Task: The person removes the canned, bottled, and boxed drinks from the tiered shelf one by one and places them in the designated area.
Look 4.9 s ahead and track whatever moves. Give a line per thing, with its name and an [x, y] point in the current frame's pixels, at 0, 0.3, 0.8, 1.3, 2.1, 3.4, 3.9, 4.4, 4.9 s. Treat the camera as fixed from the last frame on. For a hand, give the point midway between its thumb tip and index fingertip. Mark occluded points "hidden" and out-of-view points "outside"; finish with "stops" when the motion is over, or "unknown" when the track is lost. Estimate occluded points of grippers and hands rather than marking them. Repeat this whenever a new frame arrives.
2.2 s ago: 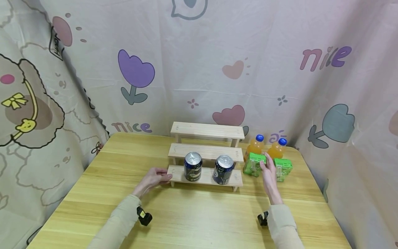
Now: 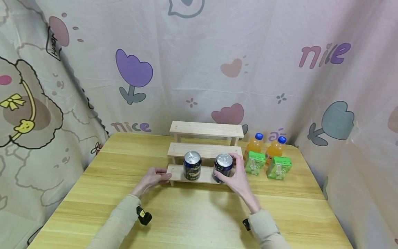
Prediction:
dark blue drink can: [222, 168] [222, 168] [223, 168] [231, 168] [265, 171] [285, 181] stops
right hand: [218, 165] [218, 164] [218, 164] [228, 164] [264, 167] [286, 178] [285, 178] [286, 178] [287, 174]

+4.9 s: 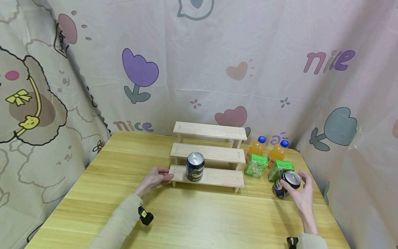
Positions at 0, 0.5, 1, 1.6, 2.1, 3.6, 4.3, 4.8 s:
dark blue drink can: [195, 167] [195, 167] [195, 167] [195, 167] [195, 167] [196, 167] [209, 168] [227, 168]
right hand: [290, 178] [283, 168] [254, 162] [215, 163] [199, 163] [189, 161] [204, 162] [223, 163]

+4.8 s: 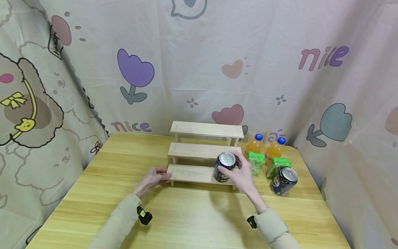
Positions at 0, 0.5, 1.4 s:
dark blue drink can: [225, 167] [242, 166] [257, 174]
right hand: [220, 162] [239, 161] [256, 168]

